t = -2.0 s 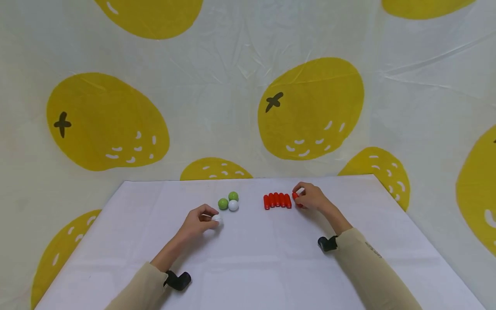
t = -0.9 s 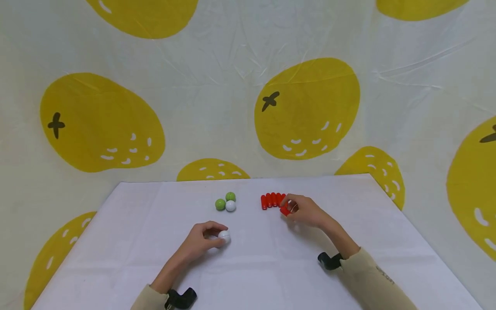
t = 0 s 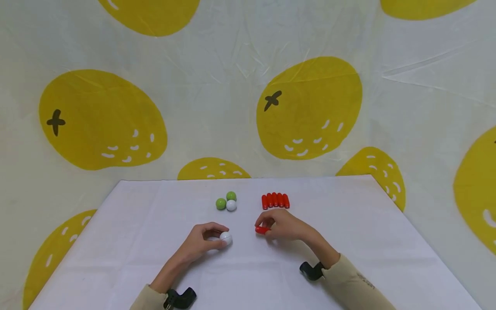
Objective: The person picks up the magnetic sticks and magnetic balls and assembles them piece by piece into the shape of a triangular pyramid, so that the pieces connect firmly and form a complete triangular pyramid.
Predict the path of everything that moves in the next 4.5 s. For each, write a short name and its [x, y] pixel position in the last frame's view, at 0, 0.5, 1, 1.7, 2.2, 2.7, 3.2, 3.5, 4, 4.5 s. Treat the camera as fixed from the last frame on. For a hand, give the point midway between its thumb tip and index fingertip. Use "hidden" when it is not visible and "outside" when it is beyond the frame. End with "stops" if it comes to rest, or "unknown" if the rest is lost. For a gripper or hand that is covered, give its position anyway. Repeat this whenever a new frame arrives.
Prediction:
red magnetic stick: [262, 230] [248, 234] [242, 237] [240, 241] stops
white magnetic ball: [231, 205] [231, 205] [231, 205] [231, 205] [231, 205] [231, 205] [233, 208] [236, 210] [238, 211] [242, 213]
right hand: [265, 234] [251, 235] [244, 239] [244, 240] [244, 238] [239, 211] [236, 208] [238, 209] [238, 212] [243, 213]

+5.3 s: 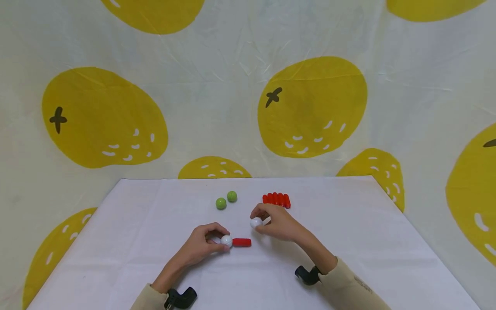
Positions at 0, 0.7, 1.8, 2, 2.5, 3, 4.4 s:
white magnetic ball: [256, 223] [257, 235] [257, 239] stops
right hand: [257, 225] [259, 237] [260, 241] [260, 241] [265, 231] [284, 206] [293, 199]

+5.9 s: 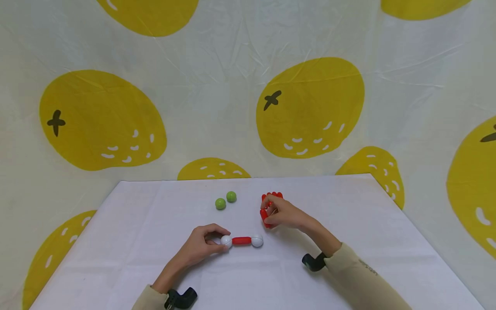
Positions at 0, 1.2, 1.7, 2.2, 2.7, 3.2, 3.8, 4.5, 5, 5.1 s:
red magnetic stick: [266, 219] [249, 225] stops
right hand: [268, 217] [252, 223] [252, 224] [254, 225] [259, 220] [252, 203] [237, 194] [237, 199] stops

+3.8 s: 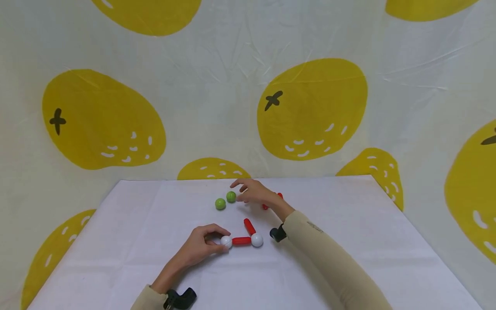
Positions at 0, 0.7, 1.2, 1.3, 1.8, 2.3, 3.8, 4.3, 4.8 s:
green magnetic ball: [231, 197] [236, 200] [237, 202] [237, 202] [238, 203] [239, 207] [241, 215] stops
right hand: [238, 194] [238, 200] [239, 202] [239, 202] [239, 204] [241, 208] [242, 217] [244, 214] [269, 208]

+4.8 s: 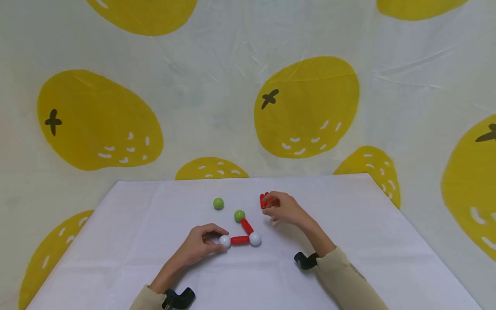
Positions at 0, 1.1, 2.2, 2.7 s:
right hand: [268, 209] [287, 205] [289, 203] [287, 200]

